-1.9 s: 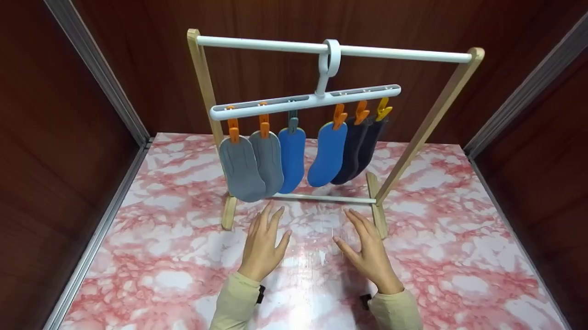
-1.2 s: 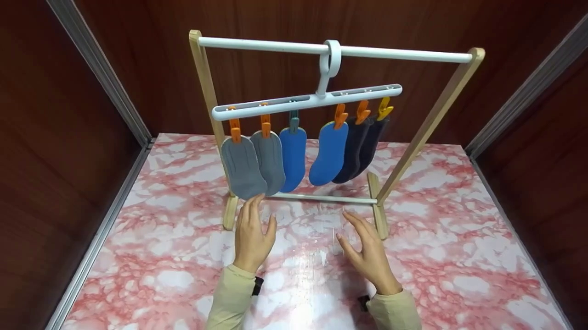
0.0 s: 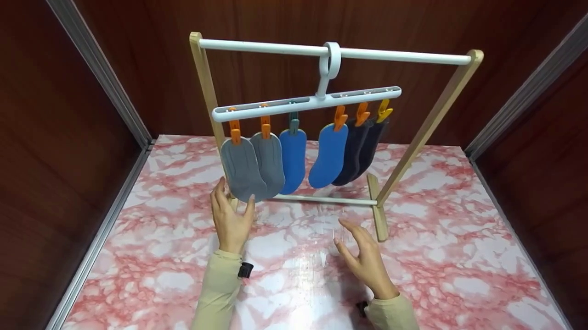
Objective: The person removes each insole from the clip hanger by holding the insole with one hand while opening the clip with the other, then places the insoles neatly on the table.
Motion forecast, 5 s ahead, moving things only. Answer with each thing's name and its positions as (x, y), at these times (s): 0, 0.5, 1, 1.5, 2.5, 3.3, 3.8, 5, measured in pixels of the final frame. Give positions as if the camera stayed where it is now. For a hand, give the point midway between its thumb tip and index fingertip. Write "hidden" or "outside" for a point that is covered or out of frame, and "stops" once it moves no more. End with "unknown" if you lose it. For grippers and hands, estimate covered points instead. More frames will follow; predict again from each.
gray insole: (243, 171) (243, 171) (242, 171) (244, 173) (248, 177) (248, 182) stops
right hand: (341, 228) (342, 231) (340, 230) (323, 221) (272, 168) (256, 151) (251, 144) (247, 137)

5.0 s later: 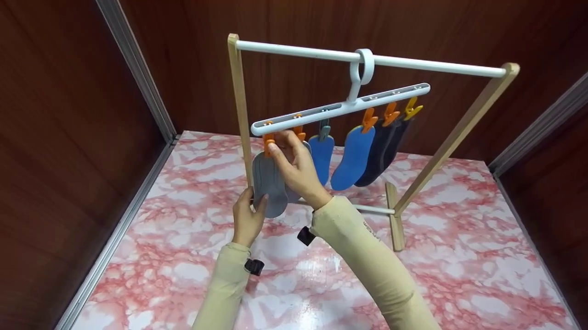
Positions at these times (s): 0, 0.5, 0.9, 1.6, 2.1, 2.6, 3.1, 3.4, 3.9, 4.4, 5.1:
gray insole: (269, 185) (268, 188) (269, 190) (269, 195) (267, 197) (266, 197) (264, 198) (264, 198) (264, 199) (264, 201) (270, 209)
left hand: (270, 191) (269, 194) (270, 196) (269, 200) (267, 201) (266, 204) (265, 205) (265, 206) (264, 207) (265, 208) (269, 216)
right hand: (274, 138) (274, 137) (275, 137) (276, 135) (273, 134) (272, 134) (270, 132) (268, 131) (270, 131) (271, 142) (284, 155)

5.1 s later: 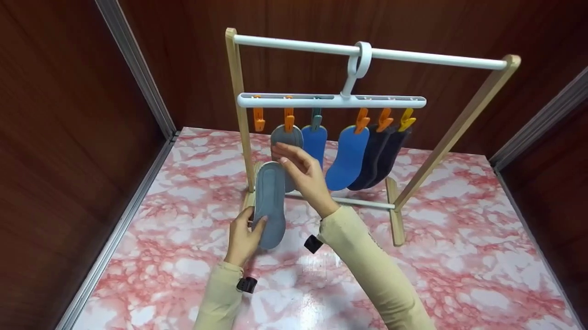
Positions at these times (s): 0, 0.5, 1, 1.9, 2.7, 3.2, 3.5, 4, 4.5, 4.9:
gray insole: (270, 204) (277, 219) (280, 228) (280, 246) (279, 249) stops
left hand: (269, 211) (275, 224) (280, 230) (281, 243) (279, 246) (279, 247) (277, 247) (275, 248) (273, 241) (275, 246)
right hand: (283, 150) (303, 159) (321, 165) (323, 168) (324, 171) stops

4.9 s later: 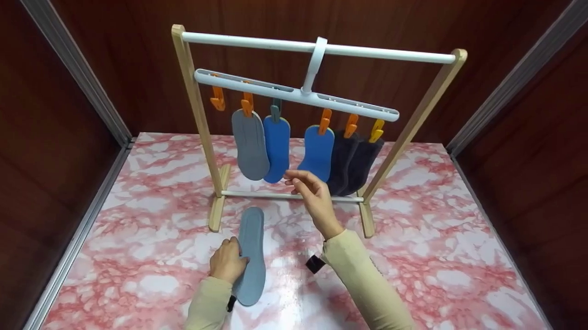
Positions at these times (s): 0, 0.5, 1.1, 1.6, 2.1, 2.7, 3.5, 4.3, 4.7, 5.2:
left hand: (248, 251) (254, 245) (254, 221) (251, 207) (250, 193) (248, 178) (245, 158) (250, 151) (252, 159) (251, 163)

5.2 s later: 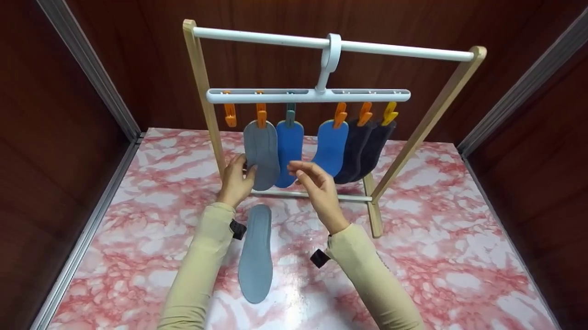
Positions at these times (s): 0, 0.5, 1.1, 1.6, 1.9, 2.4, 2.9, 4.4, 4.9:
gray insole: (262, 155) (263, 158) (262, 160) (261, 161) (262, 160) (262, 161) (262, 163) (264, 178) (255, 182)
left hand: (259, 161) (260, 163) (260, 163) (260, 161) (260, 162) (260, 162) (261, 162) (261, 184) (253, 189)
right hand: (298, 165) (291, 146) (275, 126) (272, 119) (272, 115) (269, 113) (268, 114) (267, 111) (264, 109)

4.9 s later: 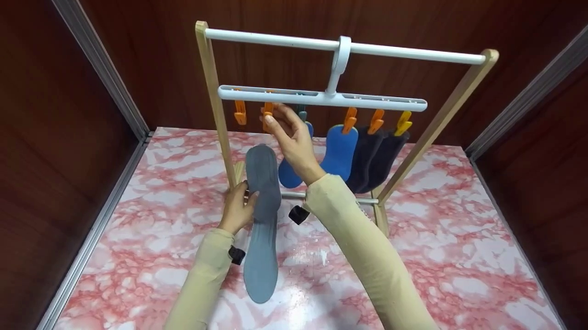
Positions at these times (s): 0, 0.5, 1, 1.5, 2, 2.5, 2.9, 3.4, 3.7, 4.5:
gray insole: (263, 182) (257, 183) (256, 183) (254, 185) (254, 190) (257, 202) (260, 214) (260, 222) (261, 231) (261, 248)
left hand: (261, 189) (255, 193) (254, 192) (252, 194) (251, 197) (251, 201) (256, 213) (257, 220) (258, 227) (259, 242)
right hand: (274, 110) (270, 106) (270, 107) (266, 122) (266, 137) (282, 150) (290, 156) (293, 158) stops

